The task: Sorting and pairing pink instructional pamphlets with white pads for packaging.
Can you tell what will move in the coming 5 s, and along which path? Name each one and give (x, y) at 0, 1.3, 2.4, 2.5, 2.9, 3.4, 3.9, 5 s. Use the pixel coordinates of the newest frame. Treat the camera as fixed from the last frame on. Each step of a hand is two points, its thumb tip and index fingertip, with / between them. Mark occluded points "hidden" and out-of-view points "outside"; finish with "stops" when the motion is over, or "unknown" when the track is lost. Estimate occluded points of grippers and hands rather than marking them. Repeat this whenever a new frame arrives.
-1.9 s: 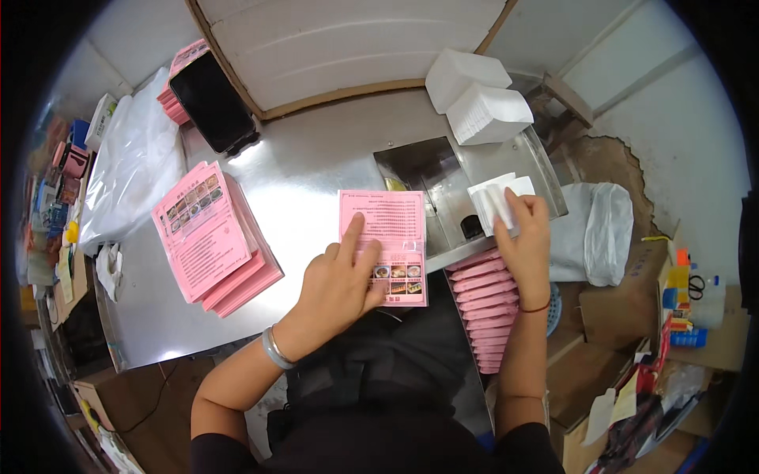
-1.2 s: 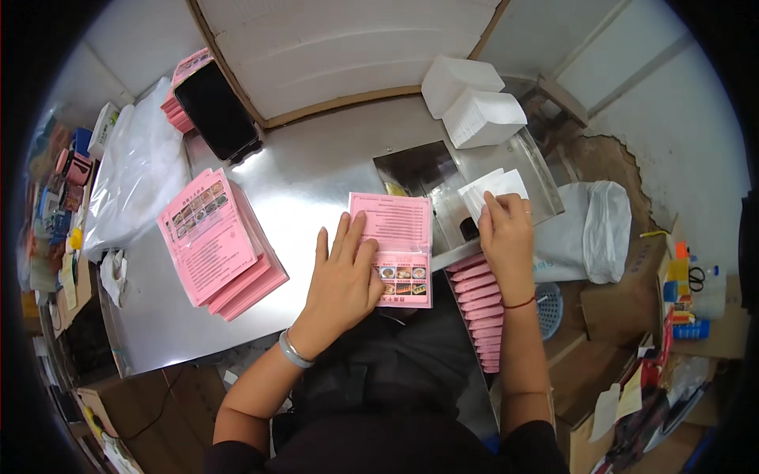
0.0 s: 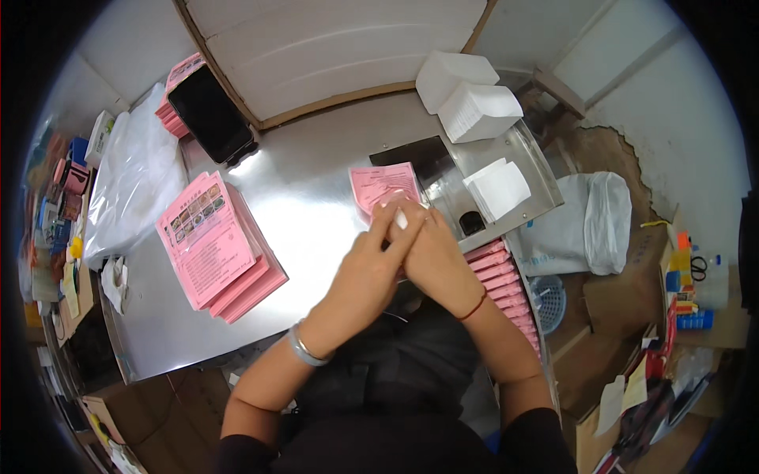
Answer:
pink printed pouch: (387, 207) (453, 204) hidden hidden hidden hidden hidden hidden
pink printed pouch: (206, 239) (326, 223) (391, 234) (388, 236) (402, 234) (412, 205) (412, 205) hidden
pink printed pouch: hidden (245, 225) (311, 238) (311, 238) (311, 238) (334, 254) (365, 239) (390, 258)
thin stack of white pads: (497, 190) (497, 190) (497, 190) (497, 190) (497, 190) (497, 190) (385, 253) hidden
stack of white pads: (480, 113) (480, 113) (480, 113) (480, 113) (480, 113) (480, 113) (480, 113) (487, 172)
small bunch of white pads: hidden hidden hidden (494, 191) (396, 278) hidden hidden hidden
left hand: (393, 267)/(417, 218) (318, 252)/(301, 244) (392, 258)/(379, 234) (380, 258)/(372, 240) (371, 268)/(380, 237) (371, 292)/(362, 243) (376, 272)/(341, 211) (375, 282)/(381, 256)
right hand: (397, 242)/(388, 222) (482, 209)/(485, 189) (477, 211)/(485, 193) (478, 209)/(485, 192) (425, 273)/(413, 255) (465, 180)/(470, 178) (396, 260)/(419, 239) (500, 208)/(494, 177)

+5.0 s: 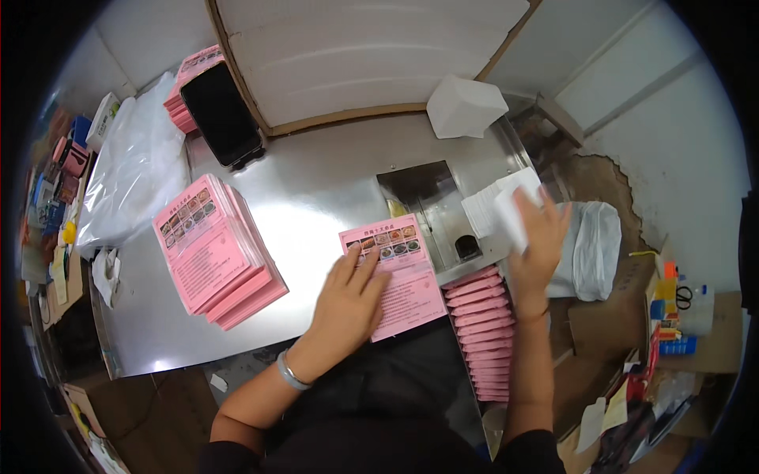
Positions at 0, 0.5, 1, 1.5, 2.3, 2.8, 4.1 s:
pink printed pouch: (393, 276) (388, 264) (394, 262) (402, 217) hidden hidden hidden
pink printed pouch: (202, 243) (202, 243) (202, 243) (202, 243) (389, 275) (369, 251) (454, 223)
pink printed pouch: hidden hidden hidden hidden (199, 245) (199, 245) (285, 248)
stack of white pads: (498, 204) (501, 229) stops
small bunch of white pads: (515, 216) (390, 261) hidden hidden hidden hidden hidden
left hand: (376, 298)/(384, 273) (381, 306)/(387, 279) (396, 308)/(390, 270) (417, 317)/(441, 280) (377, 303)/(377, 267) (381, 280)/(372, 244) (295, 248)/(283, 239)
right hand: (504, 236)/(501, 206) (486, 224)/(484, 208) (525, 218)/(528, 194) (414, 236)/(420, 235) (465, 268)/(459, 245) (503, 228)/(506, 209) (499, 226)/(503, 211)

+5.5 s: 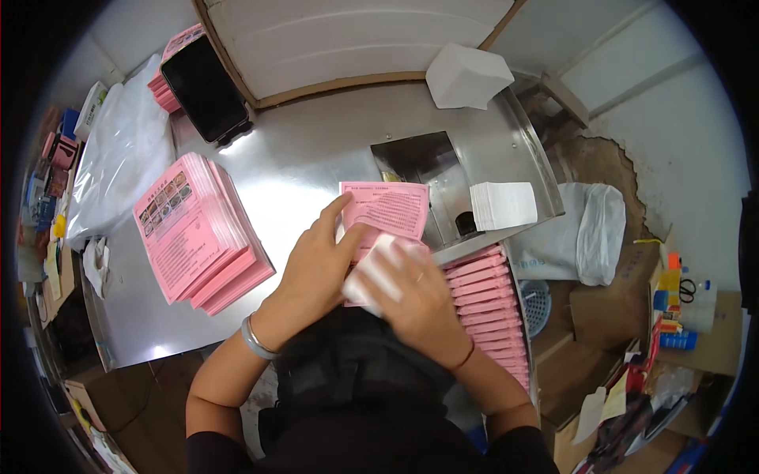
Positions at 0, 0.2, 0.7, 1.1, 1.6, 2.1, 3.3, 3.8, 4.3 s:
pink printed pouch: (383, 237) (393, 190) (450, 199) (450, 199) hidden hidden hidden hidden hidden
pink printed pouch: (180, 230) (180, 230) (291, 226) (370, 235) (357, 232) (390, 244) hidden hidden hidden
pink printed pouch: hidden hidden (176, 230) (176, 230) (176, 230) (176, 230) (372, 237) (355, 224) (392, 241)
stack of white pads: (468, 77) (468, 77) (468, 77) (468, 77) (468, 77) (468, 77) (468, 77) (463, 74) (494, 138)
small bunch of white pads: hidden hidden hidden hidden hidden hidden (355, 287) (368, 223) hidden
left hand: (363, 278)/(372, 230) (407, 300)/(440, 257) (309, 235)/(291, 227) (346, 273)/(345, 238) (394, 260)/(376, 212) (361, 274)/(380, 231) (338, 272)/(341, 234) (358, 270)/(360, 234) (384, 283)/(378, 245)
right hand: (400, 269)/(385, 248) (403, 209)/(398, 198) (490, 209)/(499, 192) (392, 282)/(371, 261) (486, 210)/(492, 191) (387, 270)/(373, 254) (370, 306)/(351, 286) (466, 53)/(472, 54) (505, 156)/(505, 128)

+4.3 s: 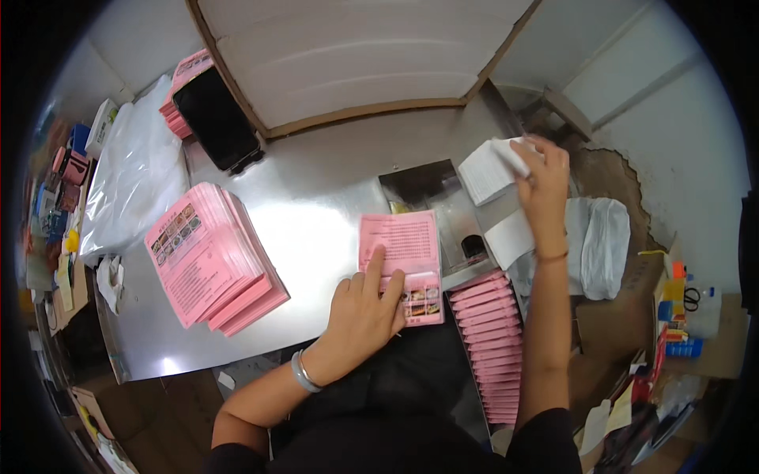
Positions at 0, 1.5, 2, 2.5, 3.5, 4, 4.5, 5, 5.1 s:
pink printed pouch: (191, 256) (191, 256) (191, 256) (191, 256) (191, 256) (191, 256) (191, 256) (204, 249) (209, 241)
stack of white pads: (496, 169) (502, 159) (490, 154) (513, 182) (513, 182) (513, 182) (513, 182) (503, 204) (508, 205)
right hand: (507, 186)/(506, 159) (524, 139)/(526, 134) (518, 134)/(540, 116) (610, 380)/(603, 361) (656, 339)/(640, 313) (654, 302)/(644, 279) (621, 234)/(613, 212) (499, 211)/(506, 180) (510, 206)/(520, 181)

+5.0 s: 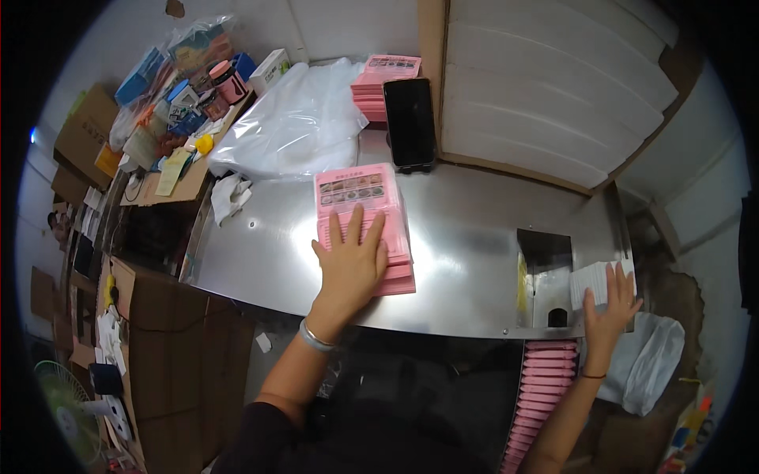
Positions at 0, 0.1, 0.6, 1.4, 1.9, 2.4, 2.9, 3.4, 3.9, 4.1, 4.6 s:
pink printed pouch: (356, 217) (364, 214) (446, 253) (491, 292) (503, 297) (503, 303) (503, 303) (501, 302) (509, 293) (525, 280) (560, 289)
stack of white pads: (601, 284) (606, 286) (611, 283) (618, 280) stops
small bunch of white pads: hidden hidden hidden hidden (488, 324) (568, 292) (614, 285) (619, 289) (513, 295) hidden hidden
left hand: (379, 244)/(376, 213) (386, 244)/(385, 210) (440, 280)/(432, 269) (482, 315)/(496, 288) (473, 312)/(492, 284) (484, 326)/(491, 288) (484, 324)/(488, 289) (483, 323)/(488, 288) (497, 333)/(530, 305) (477, 333)/(496, 312) (357, 229)/(352, 213)
right hand: (594, 292)/(609, 267) (605, 290)/(618, 271) (608, 294)/(613, 278) (596, 289)/(604, 276) (516, 333)/(511, 309) (578, 299)/(582, 277) (599, 291)/(611, 280) (607, 301)/(615, 288) (503, 308)/(505, 293) (536, 287)/(540, 278) (600, 304)/(607, 291)

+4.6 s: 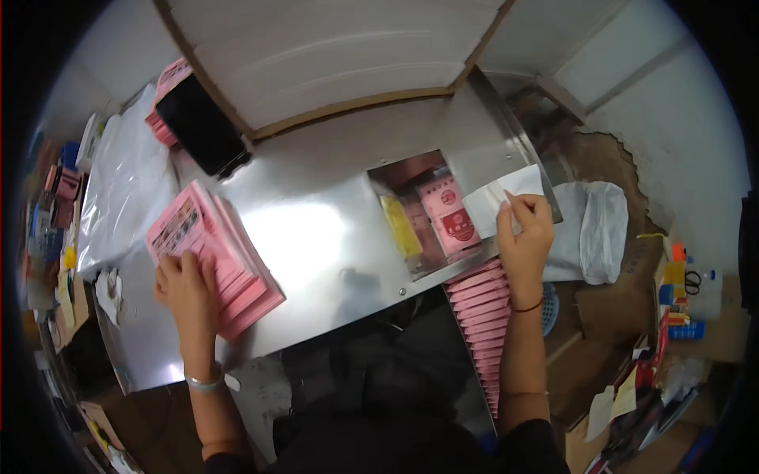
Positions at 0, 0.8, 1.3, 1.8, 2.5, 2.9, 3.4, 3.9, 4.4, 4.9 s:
pink printed pouch: (196, 249) (375, 257) (392, 268) (413, 216) hidden hidden hidden hidden hidden hidden
pink printed pouch: hidden (199, 247) (199, 247) (199, 247) (385, 267) (365, 253) (379, 262) (384, 258) (395, 214) (450, 217)
pink printed pouch: hidden hidden hidden hidden (191, 254) (191, 254) (191, 254) (191, 254) (191, 254) (303, 234)
small bunch of white pads: hidden hidden hidden hidden (448, 249) (376, 254) hidden hidden hidden hidden
left hand: (209, 262)/(195, 251) (368, 294)/(378, 270) (385, 311)/(375, 271) (363, 296)/(365, 260) (371, 298)/(374, 263) (367, 302)/(368, 272) (379, 298)/(361, 261) (380, 293)/(368, 259) (416, 327)/(446, 287) (321, 260)/(299, 254)
right hand: (504, 211)/(507, 193) (471, 226)/(473, 207) (502, 221)/(499, 195) (421, 217)/(425, 210) (455, 268)/(443, 243) (416, 254)/(406, 235) (502, 229)/(506, 205) (503, 228)/(505, 207) (399, 243)/(398, 239) (484, 228)/(493, 209)

